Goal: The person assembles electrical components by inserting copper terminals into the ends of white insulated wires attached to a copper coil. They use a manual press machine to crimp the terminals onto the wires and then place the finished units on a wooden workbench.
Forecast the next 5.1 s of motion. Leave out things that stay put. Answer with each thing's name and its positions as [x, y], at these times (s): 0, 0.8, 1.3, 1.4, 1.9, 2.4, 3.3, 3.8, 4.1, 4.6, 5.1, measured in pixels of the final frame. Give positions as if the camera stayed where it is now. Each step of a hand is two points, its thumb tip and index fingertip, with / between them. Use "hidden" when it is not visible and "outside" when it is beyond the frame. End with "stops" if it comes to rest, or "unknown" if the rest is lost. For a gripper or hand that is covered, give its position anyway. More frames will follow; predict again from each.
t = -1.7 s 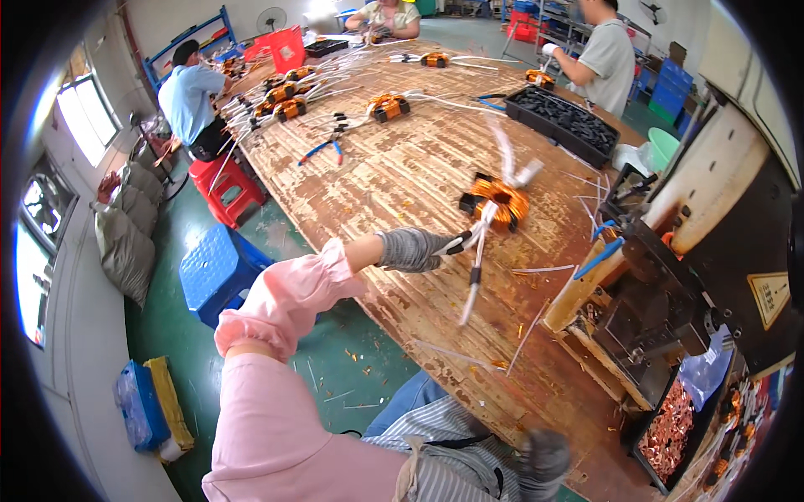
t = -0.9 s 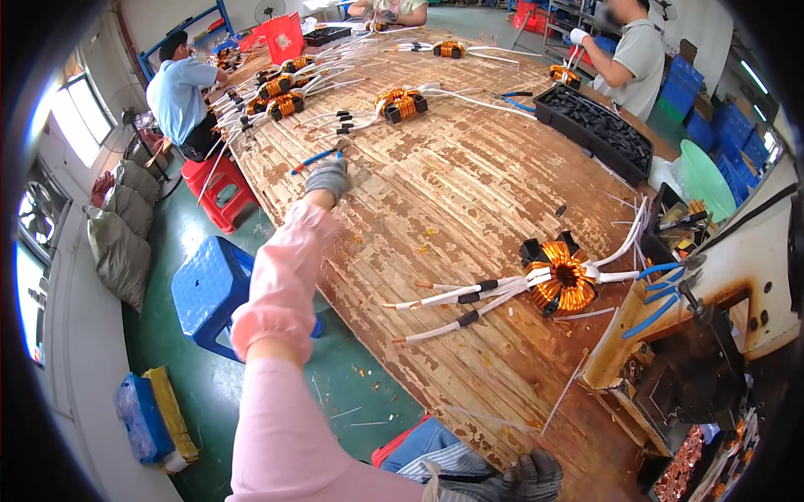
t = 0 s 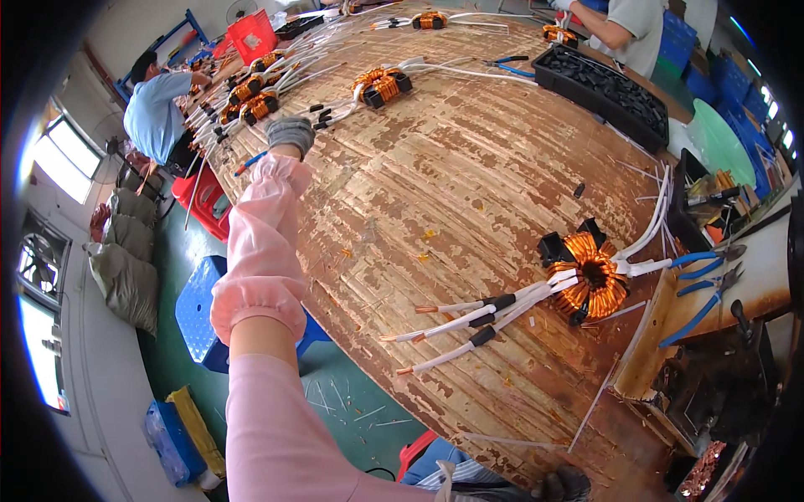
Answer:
copper coil with white wires: [587, 276] [587, 276] [587, 276] [585, 274] [508, 312] [473, 334] outside outside [543, 438] [555, 444] [589, 388]
copper coil with white wires: [381, 87] [413, 155] stops
left hand: [310, 130]/[303, 128] [273, 201]/[281, 199] [531, 340]/[531, 287] [522, 317]/[512, 271] [425, 340]/[401, 314] [477, 365]/[497, 313] [267, 495]/[243, 496] [380, 482]/[385, 496] [546, 423]/[585, 410] [566, 452]/[621, 446] [595, 387]/[628, 376]
right hand: [541, 486]/[552, 475] [534, 487]/[546, 473] [535, 478]/[546, 471] [533, 478]/[544, 470] [526, 481]/[538, 467] [530, 479]/[541, 468] outside outside outside/[604, 500] outside outside

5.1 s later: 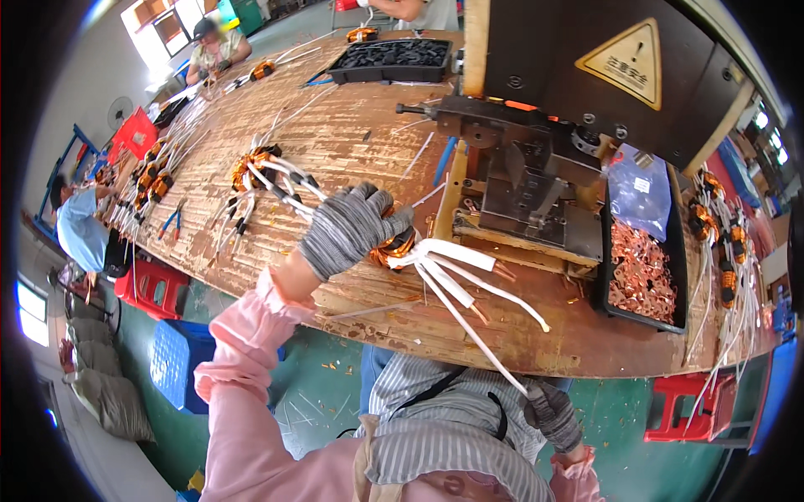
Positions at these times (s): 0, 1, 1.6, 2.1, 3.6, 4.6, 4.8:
copper coil with white wires: [389, 240] [373, 234] [416, 317] [439, 322] [384, 193] [394, 200] [393, 203]
left hand: [377, 230]/[401, 212] [366, 333]/[351, 298] [386, 349]/[410, 293] [401, 376]/[445, 306] [350, 221]/[382, 180] [346, 244]/[373, 192] [346, 243]/[372, 189]
right hand: [534, 390]/[530, 405] [374, 259]/[390, 213] [464, 360]/[474, 305] [523, 362]/[510, 347] [625, 265]/[639, 252] [636, 271]/[642, 257] [635, 263]/[641, 255]

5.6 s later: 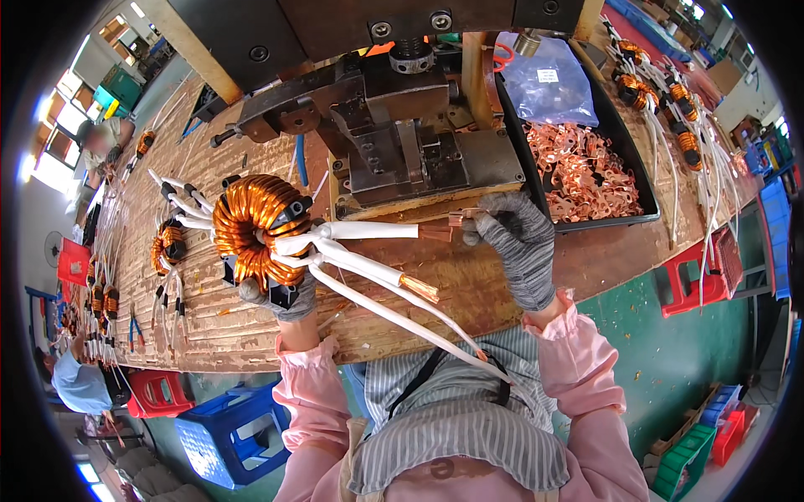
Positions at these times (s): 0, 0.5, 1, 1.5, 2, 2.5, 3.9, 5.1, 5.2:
copper coil with white wires: [263, 230] [260, 228] [248, 230] [242, 230] [242, 230] [242, 229] [256, 229] stops
copper ring terminal: [461, 218] [447, 229] [435, 189] [422, 165] [416, 164] [412, 164] [438, 260] stops
right hand: [485, 221]/[483, 207] [472, 231]/[467, 220] [461, 187]/[454, 176] [444, 158]/[435, 152] [450, 148]/[445, 144] [529, 151]/[523, 144] [560, 167]/[557, 154] [480, 220]/[459, 198] [477, 224]/[456, 202]

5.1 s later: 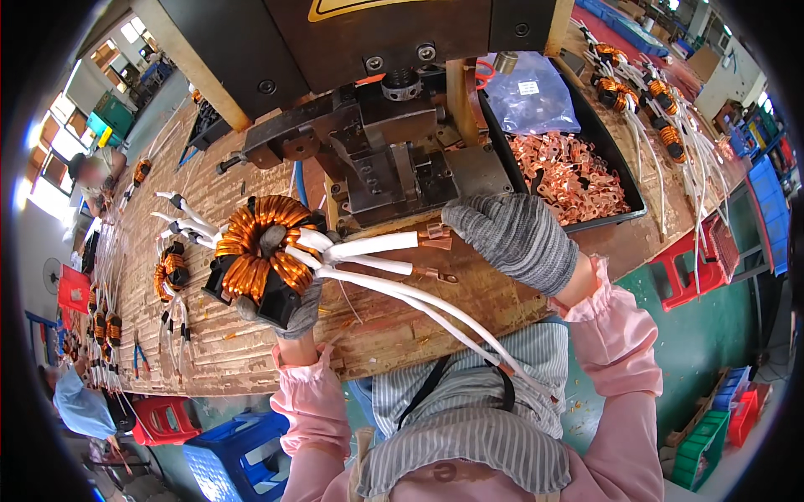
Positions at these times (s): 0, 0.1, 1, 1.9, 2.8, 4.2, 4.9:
copper coil with white wires: [268, 248] [267, 249] [239, 235] [239, 230] [241, 228] [265, 362] [697, 211]
copper ring terminal: [440, 275] [440, 275] [405, 249] hidden hidden hidden hidden
copper ring terminal: [438, 231] [434, 236] [425, 212] [412, 185] [407, 179] hidden hidden
left hand: [228, 307]/[266, 225] [228, 310]/[264, 225] [206, 289]/[242, 216] [210, 269]/[238, 203] [230, 254]/[244, 204] [334, 336]/[335, 273] [469, 363]/[477, 332]
right hand: [474, 230]/[452, 211] [471, 233]/[450, 215] [445, 210]/[431, 197] [428, 176]/[418, 170] [445, 155]/[443, 153] [430, 400]/[408, 340] [679, 284]/[672, 276]

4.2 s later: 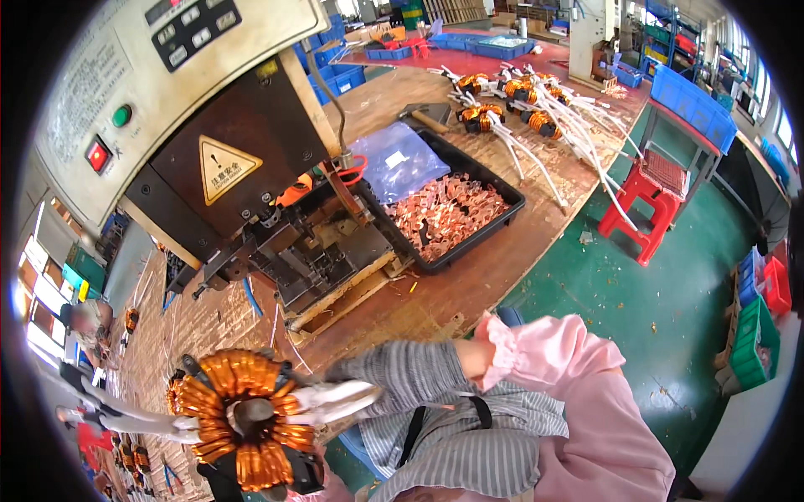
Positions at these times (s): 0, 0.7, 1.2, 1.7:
copper coil with white wires: [247, 414] [565, 168] [488, 78] hidden
left hand: [294, 392]/[289, 353] [419, 392]/[410, 364] [418, 388]/[412, 371] [416, 393]/[406, 371]
right hand: [367, 417]/[335, 376] [581, 238]/[576, 236] [522, 104]/[518, 104] [508, 134]/[501, 125]

